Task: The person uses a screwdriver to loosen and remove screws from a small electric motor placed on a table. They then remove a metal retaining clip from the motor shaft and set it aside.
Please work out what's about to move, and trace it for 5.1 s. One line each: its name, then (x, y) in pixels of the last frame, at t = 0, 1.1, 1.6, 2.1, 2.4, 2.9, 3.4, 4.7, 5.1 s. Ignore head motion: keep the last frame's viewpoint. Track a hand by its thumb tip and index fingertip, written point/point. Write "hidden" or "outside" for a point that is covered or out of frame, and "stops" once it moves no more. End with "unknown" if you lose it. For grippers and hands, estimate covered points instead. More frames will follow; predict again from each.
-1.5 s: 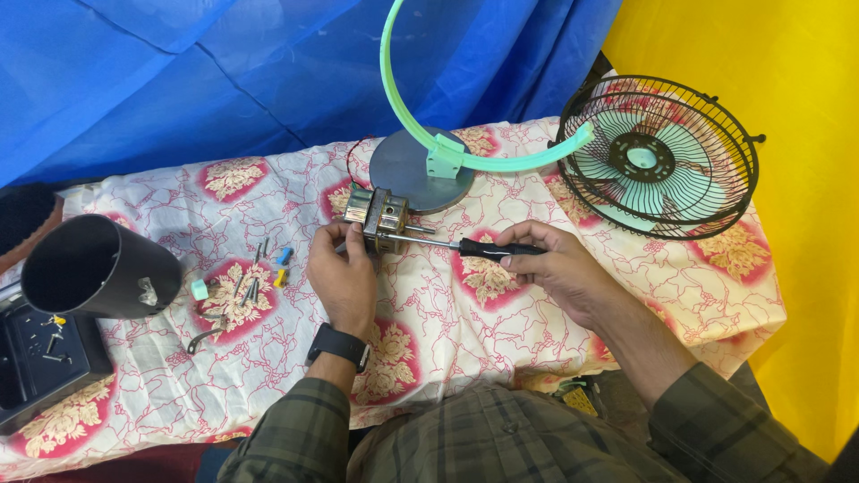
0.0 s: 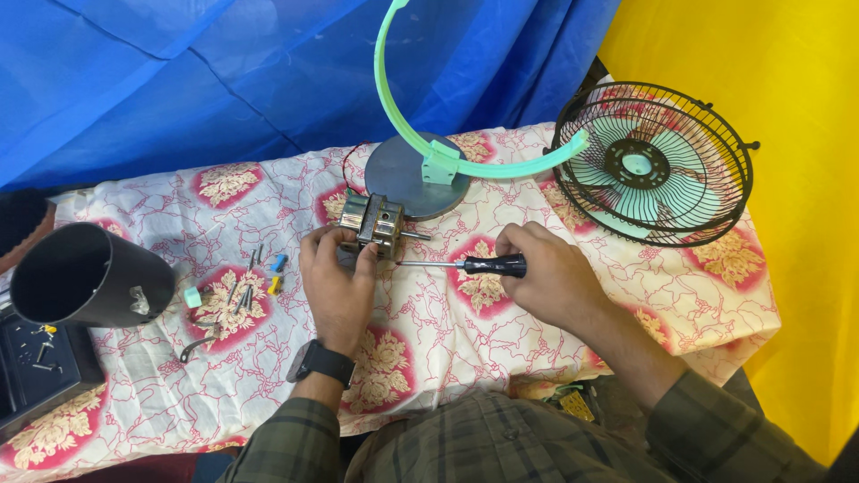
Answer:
black-handled screwdriver: (463, 264) (480, 232) stops
small metal electric motor: (373, 223) (378, 227) (370, 223) (371, 220) (376, 221) (379, 218) (376, 217) (363, 211) (364, 207)
left hand: (370, 247)/(350, 238) (360, 237)/(356, 238) (356, 238)/(352, 237) (362, 238)/(356, 237) (362, 237)/(358, 237) (364, 235)/(359, 236) (364, 235)/(360, 235) (356, 228)/(353, 231) (358, 226)/(353, 228)
right hand: (506, 281)/(506, 254) (437, 246)/(444, 241) (386, 250)/(390, 238) (388, 244)/(392, 233) (393, 235)/(407, 243) (391, 257)/(407, 263) (395, 228)/(395, 248) (385, 218)/(397, 238) (389, 221)/(396, 234)

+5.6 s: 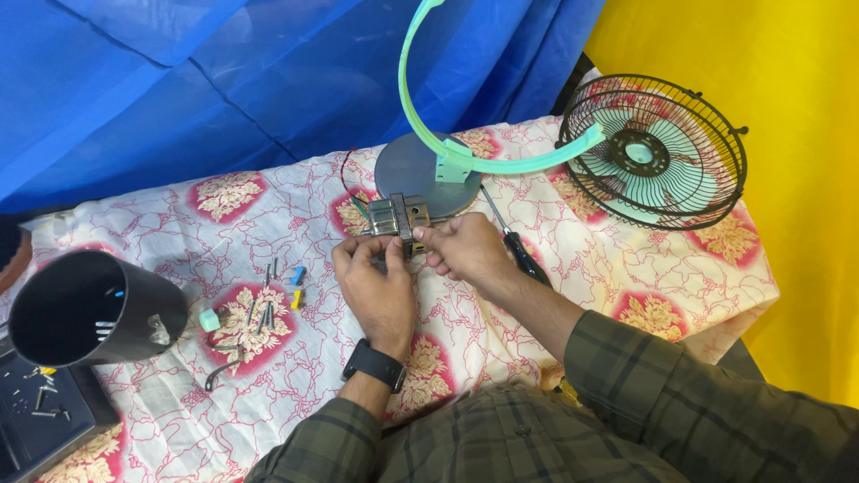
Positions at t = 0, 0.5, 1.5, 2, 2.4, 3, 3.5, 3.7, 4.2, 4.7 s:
left hand: (396, 241)/(390, 246) (395, 245)/(391, 253) (393, 248)/(389, 256) (404, 252)/(399, 256) (395, 248)/(390, 254) (414, 239)/(416, 230) (413, 236)/(419, 232) (408, 237)/(413, 229) (409, 238)/(410, 227) (411, 248)/(408, 234)
right hand: (418, 233)/(431, 252) (425, 240)/(426, 245) (425, 240)/(426, 259) (422, 241)/(418, 256) (436, 244)/(433, 261) (445, 236)/(439, 251) (436, 233)/(436, 257) (438, 234)/(432, 253) (432, 243)/(431, 247) (433, 245)/(437, 244)

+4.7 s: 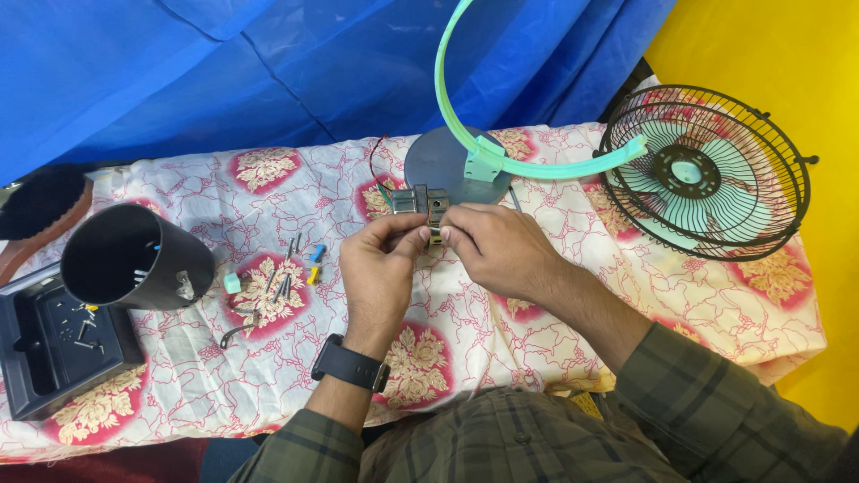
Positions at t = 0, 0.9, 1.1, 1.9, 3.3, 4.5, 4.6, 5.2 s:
long thin metal screw: (436, 231) (403, 232) (406, 232) (437, 222) (475, 222) (500, 196) stops
left hand: (425, 233)/(425, 219) (397, 236)/(396, 221) (396, 234)/(399, 220) (427, 222)/(433, 222) (469, 227)/(471, 216) (484, 203)/(486, 195) (482, 202)/(485, 196) (490, 207)/(489, 191)
right hand: (446, 232)/(451, 232) (410, 227)/(412, 239) (412, 226)/(416, 241) (442, 214)/(443, 232) (486, 223)/(483, 220) (516, 205)/(513, 192) (518, 203)/(515, 193) (519, 204)/(519, 198)

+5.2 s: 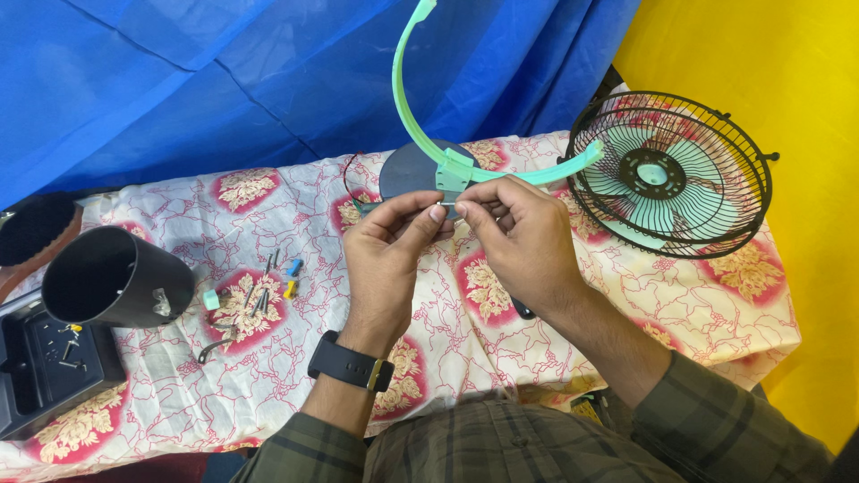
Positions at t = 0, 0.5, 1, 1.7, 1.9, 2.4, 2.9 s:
left hand: (437, 211)/(437, 196) (440, 215)/(442, 202) (443, 218)/(449, 215) (449, 215)/(439, 227) (454, 218)/(450, 218) (448, 217)/(448, 212) (446, 214)/(450, 205)
right hand: (464, 207)/(465, 202) (468, 209)/(469, 211) (470, 216)/(473, 229) (468, 221)/(466, 224) (467, 220)/(464, 216) (469, 220)/(461, 212) (467, 214)/(465, 209)

